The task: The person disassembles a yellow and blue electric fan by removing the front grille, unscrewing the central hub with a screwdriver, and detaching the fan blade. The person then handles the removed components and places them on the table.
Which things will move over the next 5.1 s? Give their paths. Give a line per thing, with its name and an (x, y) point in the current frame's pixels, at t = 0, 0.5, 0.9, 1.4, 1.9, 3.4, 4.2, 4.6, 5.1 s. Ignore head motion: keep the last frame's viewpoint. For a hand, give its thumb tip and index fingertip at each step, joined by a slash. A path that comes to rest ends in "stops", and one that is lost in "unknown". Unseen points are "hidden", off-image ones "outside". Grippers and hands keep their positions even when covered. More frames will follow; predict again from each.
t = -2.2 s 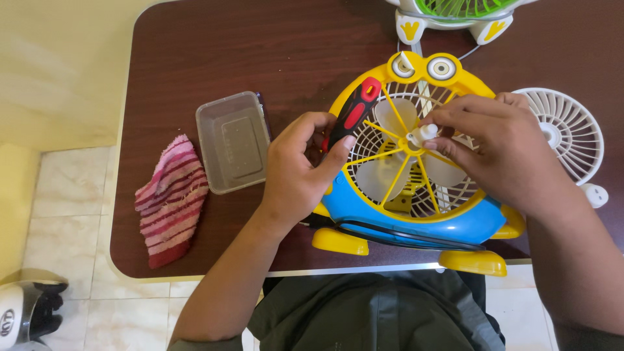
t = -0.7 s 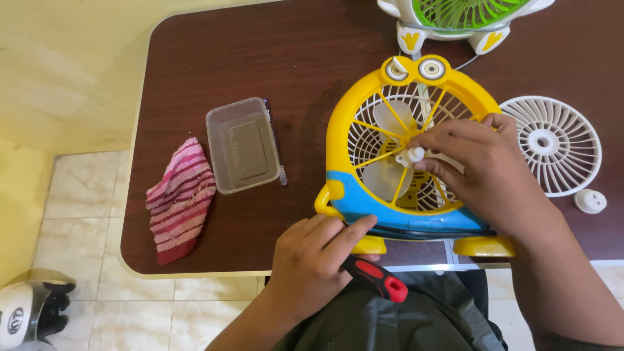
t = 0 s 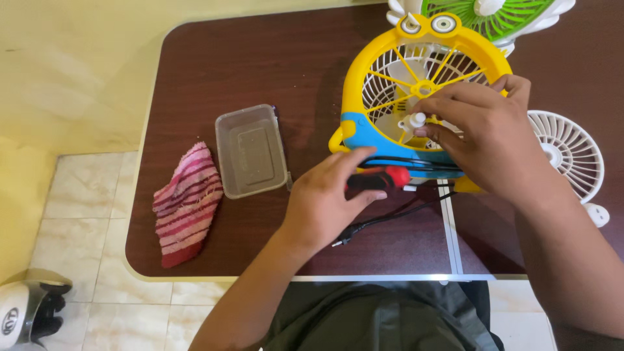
yellow and blue fan: (424, 105) (426, 120) stops
red and black screwdriver: (372, 180) (315, 188) (302, 205) (298, 196) (284, 225) stops
small white hub shaft: (413, 122) (378, 184) (318, 221) (269, 224) (241, 194) (229, 175) (240, 177) stops
left hand: (382, 197)/(369, 150) (310, 208)/(305, 187) (304, 223)/(296, 211) (305, 227)/(290, 218) (253, 220)/(233, 196) (236, 184)/(221, 170) (243, 186)/(229, 170) stops
right hand: (425, 131)/(420, 111) (389, 200)/(383, 177) (328, 232)/(319, 208) (278, 232)/(269, 211) (252, 201)/(244, 182) (254, 172)/(242, 155) (247, 168)/(243, 158) (244, 171)/(242, 159) (251, 163)/(250, 160)

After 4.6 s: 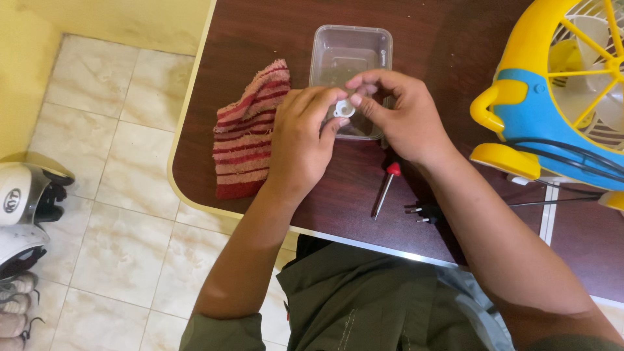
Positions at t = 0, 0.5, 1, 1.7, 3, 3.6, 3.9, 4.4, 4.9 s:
small white hub shaft: (343, 108) (344, 105) (340, 104) (349, 107) (355, 94) (363, 85) stops
left hand: (345, 120)/(342, 94) (347, 118)/(341, 95) (343, 114)/(339, 93) (343, 116)/(337, 86) (344, 101)/(341, 92) (360, 87)/(351, 81) (362, 84)/(358, 72) stops
right hand: (353, 101)/(350, 86) (360, 94)/(355, 90) (355, 104)/(356, 92) (346, 122)/(346, 86) (353, 104)/(356, 84) (363, 95)/(366, 76) stops

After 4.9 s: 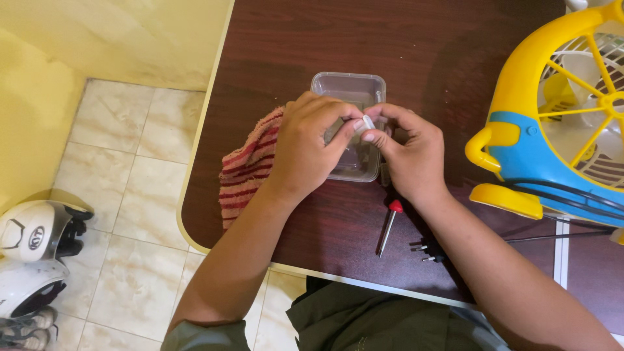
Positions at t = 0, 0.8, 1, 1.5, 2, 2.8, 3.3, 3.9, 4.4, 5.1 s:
small white hub shaft: (365, 124) (362, 124) (366, 123) (364, 125) (365, 126) (362, 126) (371, 122) (360, 130) (377, 138) (469, 210)
left hand: (361, 125)/(357, 119) (361, 128)/(352, 122) (362, 128)/(356, 117) (360, 124)/(354, 120) (359, 123)/(355, 118) (359, 120)/(349, 121) (347, 123)/(349, 117) (366, 153)/(360, 116) (376, 155)/(388, 119) (478, 226)/(468, 198)
right hand: (363, 134)/(370, 114) (364, 132)/(361, 113) (368, 129)/(366, 113) (365, 131)/(364, 113) (365, 131)/(364, 116) (369, 128)/(365, 115) (368, 125)/(368, 110) (362, 128)/(373, 129) (387, 137)/(375, 144) (472, 217)/(459, 197)

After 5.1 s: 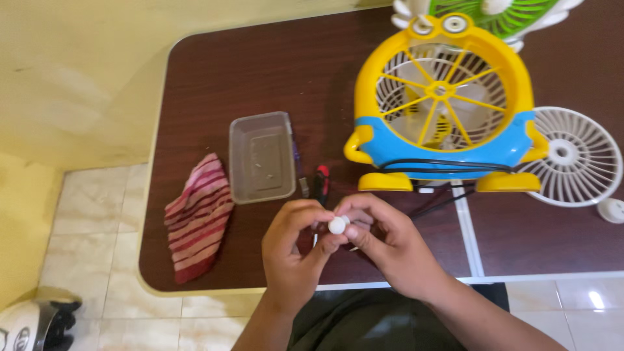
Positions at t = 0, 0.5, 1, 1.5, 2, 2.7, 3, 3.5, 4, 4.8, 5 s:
small white hub shaft: (338, 225) (441, 242) (520, 245) (569, 199) (595, 216) (607, 184) stops
round white cap: (612, 210) (612, 210) (612, 210) outside outside outside outside outside stops
round white fan grille: (565, 155) (565, 155) (565, 155) (571, 165) (608, 184) stops
black power cord: (439, 171) (439, 171) (439, 171) (439, 171) (439, 171) (439, 171) (439, 171) (439, 171) (439, 171) (463, 198) (487, 175)
left hand: (346, 237)/(328, 217) (468, 256)/(458, 227) (558, 258)/(555, 236) (615, 207)/(598, 189) outside/(622, 203) outside outside outside (542, 247)/(539, 229) (412, 183)/(404, 157) (410, 184)/(402, 159)
right hand: (347, 229)/(338, 214) (463, 253)/(457, 236) (548, 253)/(546, 239) outside outside outside outside outside (595, 199)/(587, 193) (490, 194)/(472, 195) (518, 191)/(505, 185)

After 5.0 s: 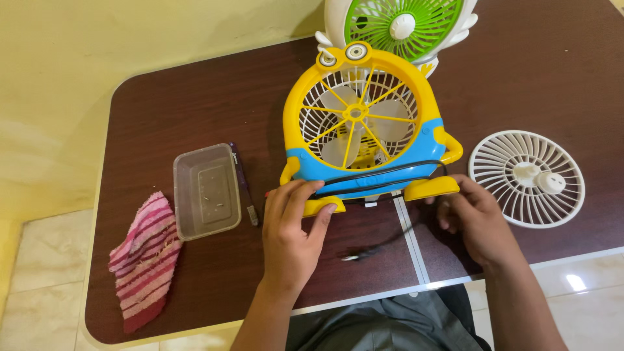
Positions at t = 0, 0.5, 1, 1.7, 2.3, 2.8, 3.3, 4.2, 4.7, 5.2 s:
yellow and blue fan: (361, 127) (361, 127) (361, 127) (363, 136) (369, 136) (373, 139) (397, 132) (438, 94) (485, 97) (497, 117)
black power cord: (409, 185) (450, 234) (320, 259) (284, 263) (296, 270) (297, 286) (303, 295) (367, 235) (272, 168) (267, 182)
left hand: (332, 206)/(318, 185) (324, 207)/(315, 187) (276, 232)/(303, 234) (300, 236)/(290, 210) (307, 229)/(298, 211) (314, 229)/(306, 218) (320, 225)/(316, 214) (451, 284)/(452, 274) (284, 190)/(295, 184) (284, 194)/(274, 191)
right hand: (449, 194)/(439, 190) (484, 208)/(479, 197) (386, 237)/(382, 224) (431, 134)/(425, 122) (426, 135)/(423, 123) (426, 126)/(421, 123) (461, 143)/(453, 126) (493, 145)/(499, 121) (539, 156)/(542, 132) (565, 165)/(558, 118)

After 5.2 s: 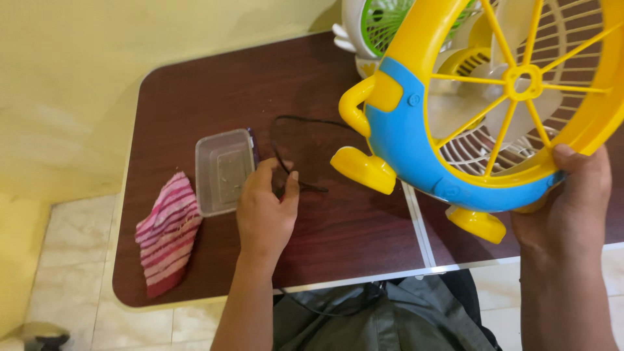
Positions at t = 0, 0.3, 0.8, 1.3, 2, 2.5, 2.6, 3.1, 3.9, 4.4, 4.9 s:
yellow and blue fan: (502, 102) (496, 117) (465, 138) (459, 139) (481, 108) (499, 94) (491, 93) (455, 102) (404, 107) (398, 111) (398, 116)
black power cord: (283, 156) (271, 181) (273, 233) (290, 238) (310, 201) (325, 134) (316, 118) (292, 75) (290, 81) stops
left hand: (297, 172)/(288, 170) (280, 203)/(249, 170) (281, 271)/(261, 241) (282, 308)/(285, 261) (316, 208)/(294, 203) (302, 113)/(300, 127) (291, 93)/(288, 118) (251, 47)/(255, 56) (339, 140)/(328, 117) (331, 158)/(316, 127) (322, 160)/(310, 132)
right hand: (565, 149)/(561, 105) (565, 166)/(544, 131) (548, 193)/(523, 181) (537, 190)/(512, 173) (539, 163)/(543, 127) (558, 144)/(558, 101) (550, 141)/(552, 107) (506, 145)/(519, 118) (461, 133)/(479, 107) (452, 148)/(468, 109) (453, 147)/(472, 117)

